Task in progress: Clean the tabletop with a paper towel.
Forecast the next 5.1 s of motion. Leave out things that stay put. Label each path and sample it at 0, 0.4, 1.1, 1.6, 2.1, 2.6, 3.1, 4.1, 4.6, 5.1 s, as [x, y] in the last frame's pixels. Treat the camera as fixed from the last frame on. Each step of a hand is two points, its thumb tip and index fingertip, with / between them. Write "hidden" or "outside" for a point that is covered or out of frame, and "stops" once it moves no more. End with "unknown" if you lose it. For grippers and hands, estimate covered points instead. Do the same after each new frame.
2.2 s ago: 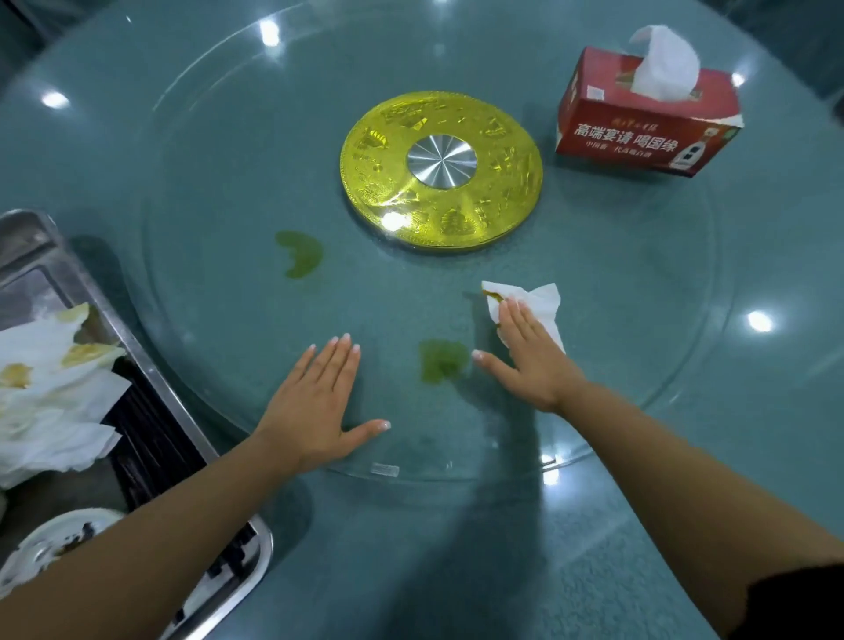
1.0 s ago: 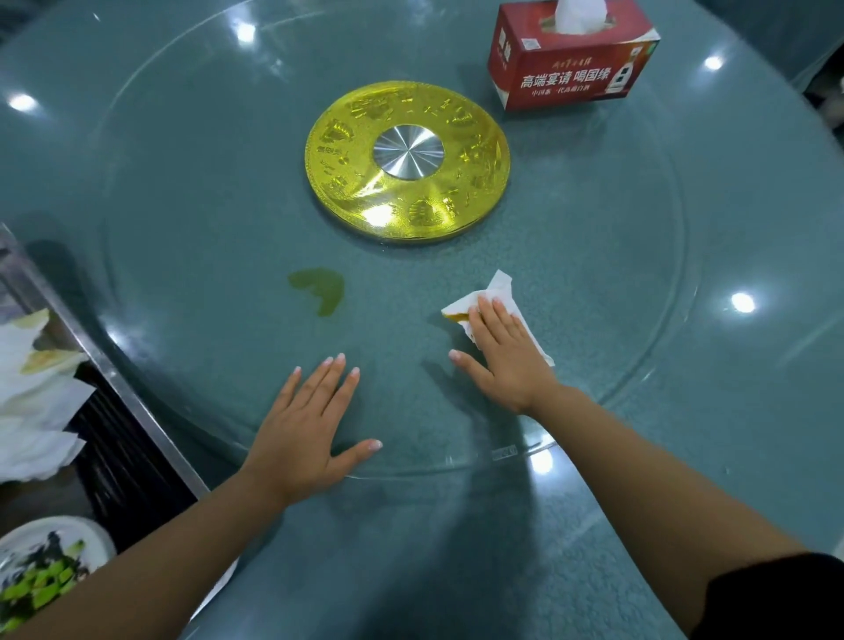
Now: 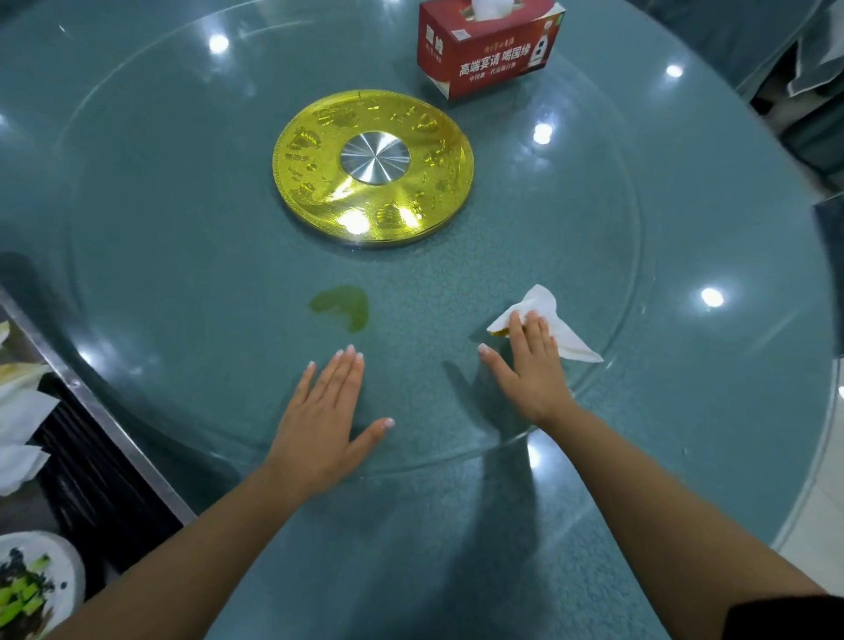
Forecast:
white paper towel: [541, 325] [467, 290] [426, 308] [396, 280] [400, 327] [366, 285] [474, 302] [458, 364] [405, 378] [221, 410]
left hand: [387, 415]/[353, 360] [309, 361]/[264, 310] [302, 362]/[271, 323] [314, 363]/[278, 325] [317, 365]/[279, 326] [317, 368]/[279, 327] [355, 386]/[313, 336] [385, 437]/[351, 354] [302, 490]/[274, 436] [39, 595]/[42, 496]
right hand: [483, 349]/[515, 311] [425, 325]/[445, 287] [388, 354]/[407, 305] [363, 314]/[376, 275] [368, 382]/[379, 330] [321, 330]/[337, 287] [432, 338]/[452, 300] [445, 420]/[439, 384] [414, 432]/[387, 400] [235, 460]/[179, 445]

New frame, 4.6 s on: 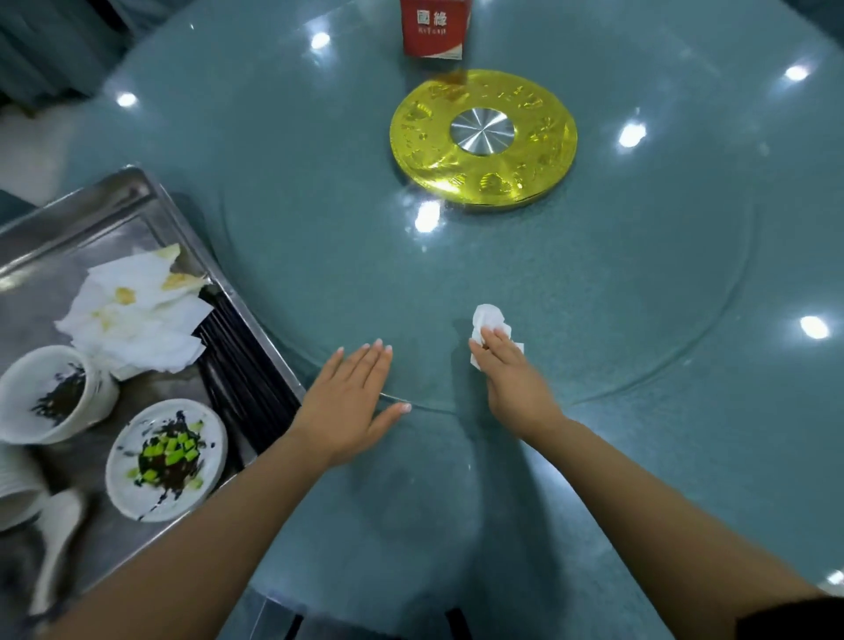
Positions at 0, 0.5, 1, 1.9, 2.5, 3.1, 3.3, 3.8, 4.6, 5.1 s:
white paper towel: [492, 331] [336, 332] [140, 312] [134, 316] [158, 362] [188, 404] [265, 442] outside hidden hidden
steel tray with dirty dishes: [112, 376] [112, 376] [112, 376] [113, 401] [109, 447] [114, 550] [180, 631] outside hidden hidden
left hand: [407, 398]/[379, 358] [225, 423]/[217, 363] [7, 428]/[13, 375] outside outside outside outside outside unknown
right hand: [501, 373]/[478, 343] [353, 366]/[311, 347] [142, 321]/[101, 301] [238, 308]/[202, 274] [242, 368]/[218, 334] [312, 433]/[281, 378] [416, 517]/[387, 449] outside unknown

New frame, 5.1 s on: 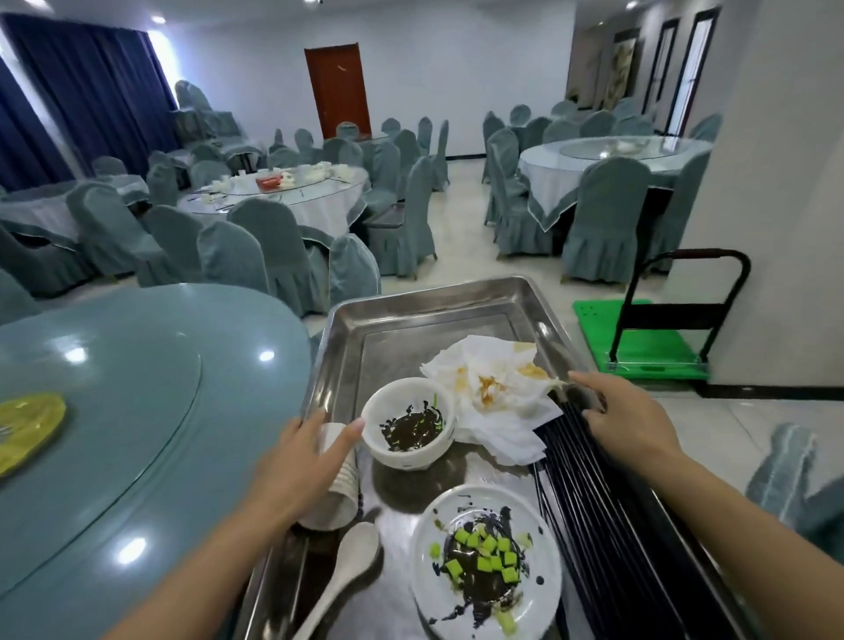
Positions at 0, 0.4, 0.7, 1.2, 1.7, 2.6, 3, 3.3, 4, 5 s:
white paper towel: [488, 388] [491, 322] [490, 285] [525, 230] [541, 207] [585, 189] [608, 192] [623, 193] [636, 204] [618, 248]
steel tray with dirty dishes: [455, 468] [462, 374] [465, 327] [509, 259] [527, 229] [571, 201] [592, 201] [603, 199] [616, 205] [609, 242]
left hand: [362, 421]/[327, 405] [394, 327]/[370, 323] [410, 286]/[388, 284] [467, 231]/[447, 235] [496, 207]/[476, 209] [548, 187]/[534, 191] [572, 187]/[561, 192] [587, 186]/[583, 191] [615, 189]/[622, 194] [639, 228]/[639, 238]
right hand: [589, 412]/[569, 371] [570, 345]/[556, 316] [556, 306]/[546, 283] [575, 242]/[565, 228] [582, 218]/[573, 208] [613, 200]/[610, 193] [632, 204]/[631, 197] [640, 206]/[644, 199] [629, 218]/[641, 216] [593, 254]/[603, 256]

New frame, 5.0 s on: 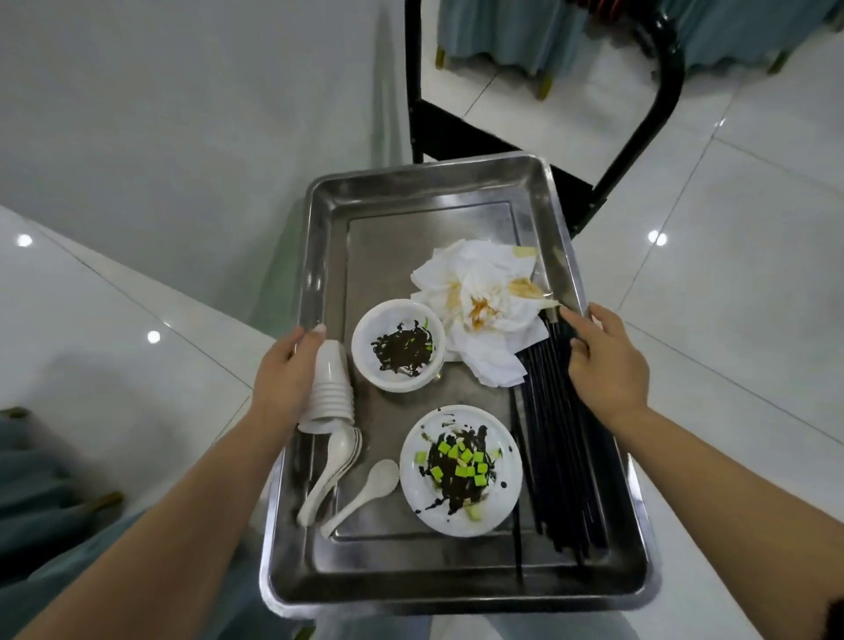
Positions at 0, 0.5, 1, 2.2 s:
white paper towel: [480, 306] [466, 343] [457, 346] [434, 329]
steel tray with dirty dishes: [446, 376] [437, 382] [427, 380] [407, 354]
left hand: [322, 323]/[317, 334] [372, 345]/[371, 345] [380, 343]/[371, 337] [362, 352]/[337, 324]
right hand: [579, 343]/[563, 309] [522, 371]/[518, 350] [502, 377]/[495, 351] [467, 370]/[478, 334]

